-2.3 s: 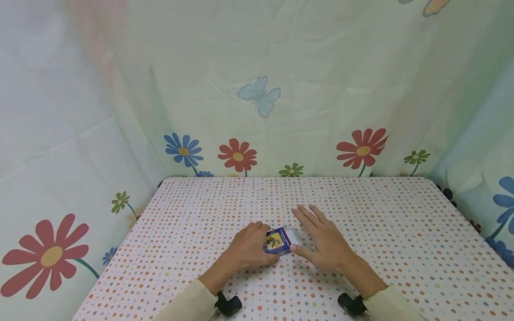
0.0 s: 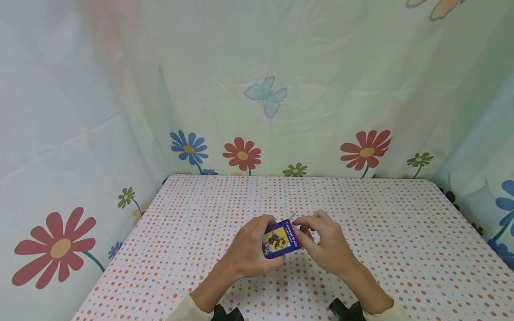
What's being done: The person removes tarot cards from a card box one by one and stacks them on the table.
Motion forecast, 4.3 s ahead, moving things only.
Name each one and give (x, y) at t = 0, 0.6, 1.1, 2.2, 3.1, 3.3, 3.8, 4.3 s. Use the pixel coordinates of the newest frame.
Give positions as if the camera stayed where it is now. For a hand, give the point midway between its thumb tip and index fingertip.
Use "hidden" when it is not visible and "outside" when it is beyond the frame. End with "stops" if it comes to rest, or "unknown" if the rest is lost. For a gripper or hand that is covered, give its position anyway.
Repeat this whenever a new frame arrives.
blue tarot card box: (279, 239) (281, 244) (281, 243) (278, 239) (271, 234) (271, 233) (270, 232) (268, 231)
red and black Devil tarot card: hidden hidden hidden (296, 232) (294, 226) (294, 224) (295, 221) (297, 218)
left hand: (292, 240) (294, 245) (293, 243) (290, 238) (284, 233) (285, 232) (284, 231) (281, 229)
right hand: (308, 229) (309, 237) (307, 241) (310, 237) (316, 225) (317, 223) (322, 217) (325, 213)

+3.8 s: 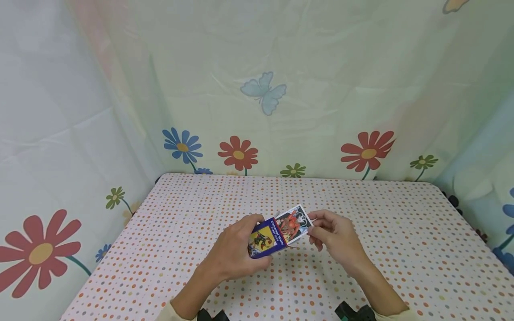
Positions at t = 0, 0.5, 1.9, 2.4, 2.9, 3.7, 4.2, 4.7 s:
blue tarot card box: (265, 239) (262, 237) (254, 230) stops
red and black Devil tarot card: (292, 226) (294, 223) (302, 239) (302, 250) (301, 253) stops
left hand: (279, 238) (276, 236) (268, 229) stops
right hand: (320, 223) (324, 219) (324, 220) (321, 229) (320, 233) stops

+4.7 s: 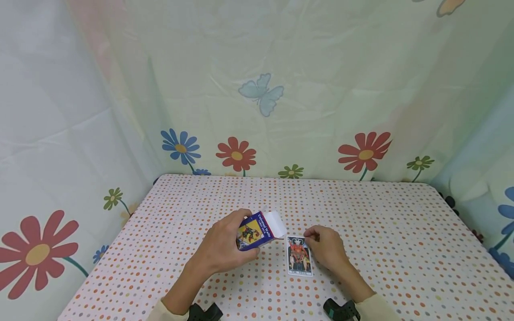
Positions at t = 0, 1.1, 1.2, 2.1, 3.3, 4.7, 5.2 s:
blue tarot card box: (254, 232) (257, 235) (257, 235) (257, 236) (261, 241) (259, 238) (259, 235)
left hand: (267, 231) (270, 232) (270, 233) (271, 235) (274, 240) (273, 236) (273, 234)
right hand: (317, 238) (305, 222) (302, 224) (290, 232) (289, 237) stops

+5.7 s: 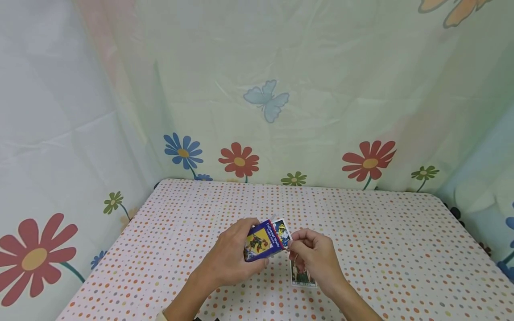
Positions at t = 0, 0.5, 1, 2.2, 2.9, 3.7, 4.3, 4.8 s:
blue and white tarot card: (281, 233) (283, 232) (284, 232) (288, 230) (290, 229) (294, 231) (297, 232) (298, 237)
right hand: (301, 243) (305, 238) (307, 237) (315, 233) (317, 231) (322, 230) stops

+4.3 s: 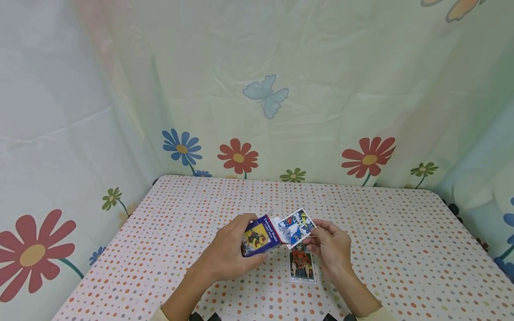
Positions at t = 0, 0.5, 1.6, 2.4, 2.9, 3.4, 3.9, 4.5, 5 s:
blue and white tarot card: (296, 228) (297, 234) (301, 237) (299, 250) (301, 257) (301, 258) stops
right hand: (323, 226) (321, 227) (324, 226) (319, 234) (319, 238) (319, 241) (319, 245) (314, 246) (314, 249)

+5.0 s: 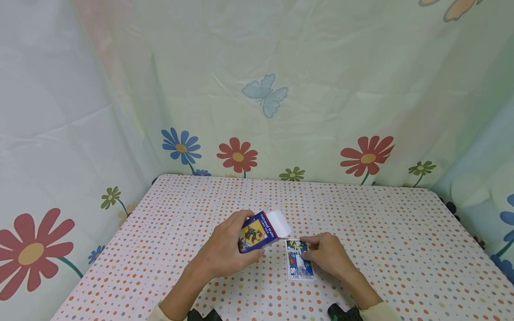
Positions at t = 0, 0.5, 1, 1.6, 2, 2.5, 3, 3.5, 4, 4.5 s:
blue tarot card box: (256, 233) (256, 233) (257, 233) (258, 235) (260, 237) (260, 238) (261, 239) stops
left hand: (270, 232) (270, 232) (271, 233) (272, 234) (273, 235) (274, 237) (275, 239) (275, 241) (278, 245) (278, 244)
right hand: (313, 247) (313, 246) (316, 231) (317, 221) (311, 218) (303, 223) (295, 227) (292, 234) (291, 239) (292, 240)

